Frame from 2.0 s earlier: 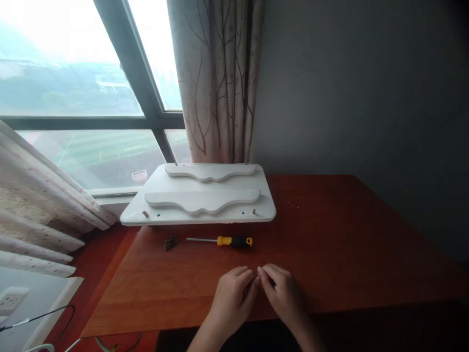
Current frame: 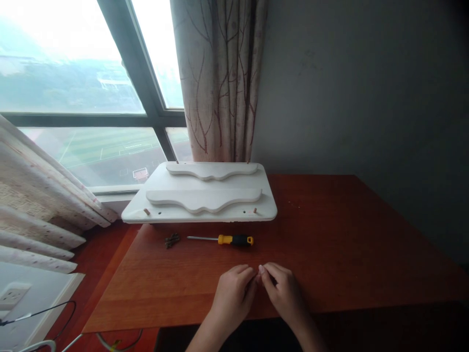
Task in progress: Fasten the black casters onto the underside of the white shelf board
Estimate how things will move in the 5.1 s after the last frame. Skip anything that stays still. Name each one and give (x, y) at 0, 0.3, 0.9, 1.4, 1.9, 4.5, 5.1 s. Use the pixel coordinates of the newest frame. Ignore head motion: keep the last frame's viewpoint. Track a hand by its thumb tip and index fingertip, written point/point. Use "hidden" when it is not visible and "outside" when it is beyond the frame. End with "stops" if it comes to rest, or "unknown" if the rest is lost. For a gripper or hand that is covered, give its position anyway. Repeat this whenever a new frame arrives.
white shelf board with casters: (203, 191) (203, 191) (203, 191) (203, 191) (203, 191) (205, 191) (225, 196)
left hand: (255, 276)/(252, 290) (254, 274)/(251, 288) (255, 274)/(252, 288) (254, 275)/(254, 288) (242, 269)/(249, 267) (128, 216)/(128, 209) (150, 226)/(147, 218)
right hand: (261, 268)/(265, 286) (261, 268)/(265, 286) (261, 270)/(262, 285) (262, 270)/(262, 285) (263, 265)/(260, 275) (271, 203)/(270, 199) (294, 209)/(290, 204)

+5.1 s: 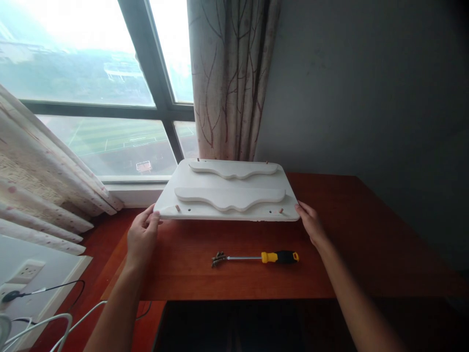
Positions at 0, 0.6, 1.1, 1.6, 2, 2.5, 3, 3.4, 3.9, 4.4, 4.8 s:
white shelf board with casters: (230, 188) (239, 197) (241, 201) (243, 203) (246, 205) stops
white scalloped rail: (233, 169) (233, 169) (233, 169) (233, 169) (233, 169) (233, 169) (233, 169) (233, 169) (233, 169) (251, 180) (248, 178)
left hand: (160, 212)/(155, 204) (163, 225)/(160, 217) (164, 232)/(160, 222) (168, 234)/(166, 224) (169, 240)/(167, 228) (169, 240)/(166, 228) (171, 241)/(165, 224) (171, 239)/(166, 222) (183, 202)/(184, 197) (212, 185)/(213, 177) (212, 186)/(215, 179)
right hand: (294, 204)/(291, 199) (310, 217)/(306, 211) (317, 224)/(312, 217) (322, 224)/(315, 217) (328, 227)/(319, 219) (328, 227)/(320, 220) (329, 227)/(322, 220) (326, 226)/(322, 217) (312, 204)/(310, 196) (290, 187)/(284, 178) (291, 186)/(285, 181)

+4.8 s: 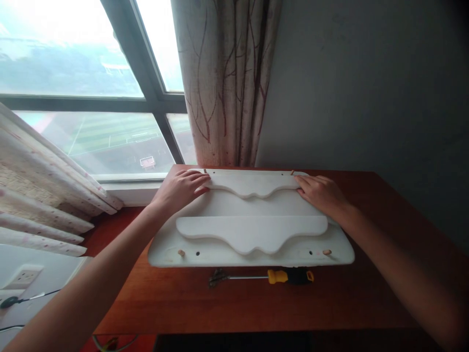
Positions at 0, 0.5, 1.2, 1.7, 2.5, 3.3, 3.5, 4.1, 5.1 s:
white scalloped rail: (251, 185) (252, 180) (250, 175) (250, 175) (248, 161) (249, 163) stops
left hand: (209, 189)/(212, 180) (206, 180)/(214, 173) (207, 175)/(209, 170) (206, 178)/(207, 169) (207, 162)/(206, 153) (208, 164)/(208, 155) (208, 166)/(208, 157) (208, 165)/(207, 156) (210, 168)/(207, 161)
right hand: (301, 188)/(293, 181) (307, 177)/(293, 172) (296, 177)/(290, 172) (297, 177)/(290, 171) (292, 164)/(289, 156) (292, 165)/(289, 160) stops

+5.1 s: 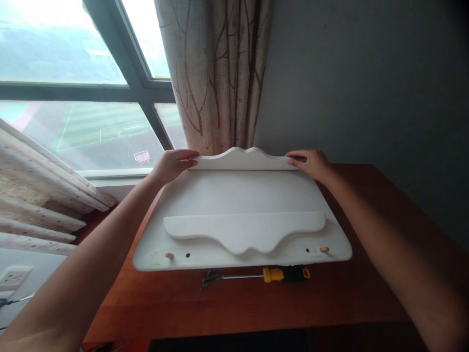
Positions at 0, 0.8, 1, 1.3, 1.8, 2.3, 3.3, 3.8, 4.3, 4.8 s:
white scalloped rail: (245, 229) (245, 229) (245, 229) (245, 229) (245, 229) (247, 229) (247, 207) (246, 203) (247, 222) (247, 231)
left hand: (201, 163)/(199, 155) (200, 164)/(200, 156) (199, 164)/(200, 156) (187, 171)/(189, 160) (178, 244)/(181, 237) (181, 239)/(189, 228) (184, 217)/(193, 202) (183, 212)/(191, 196) (173, 233)/(180, 220) (170, 243)/(178, 229)
right hand: (289, 161)/(285, 156) (289, 164)/(285, 158) (288, 164)/(283, 159) (294, 174)/(292, 159) (322, 232)/(315, 218) (318, 231)/(309, 217) (316, 212)/(303, 202) (314, 206)/(302, 198) (330, 218)/(321, 210) (328, 227)/(320, 216)

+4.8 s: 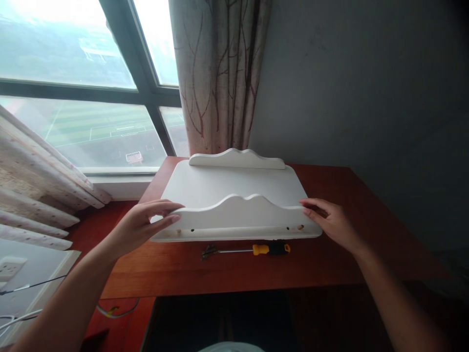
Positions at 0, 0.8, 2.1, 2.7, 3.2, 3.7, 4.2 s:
white scalloped rail: (240, 213) (241, 221) (243, 224) stops
left hand: (180, 218)/(184, 211) (177, 228)/(179, 216) (177, 233)/(179, 221) (179, 234)/(180, 220) (177, 233)/(181, 221) (176, 234)/(174, 223) (175, 232)/(174, 221)
right hand: (303, 210)/(299, 203) (309, 220)/(304, 213) (309, 229)/(302, 221) (308, 229)/(302, 219) (308, 230)/(302, 220) stops

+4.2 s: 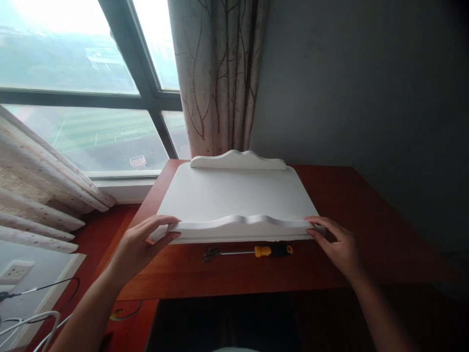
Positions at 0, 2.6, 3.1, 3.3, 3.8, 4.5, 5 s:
left hand: (177, 234)/(176, 223) (171, 173)/(174, 183) (170, 177)/(174, 186) unknown
right hand: (311, 230)/(308, 221) (306, 176)/(305, 186) (305, 180)/(303, 188) (305, 179)/(302, 188) (313, 228)/(310, 233) (279, 257)/(275, 242) (286, 253)/(283, 240)

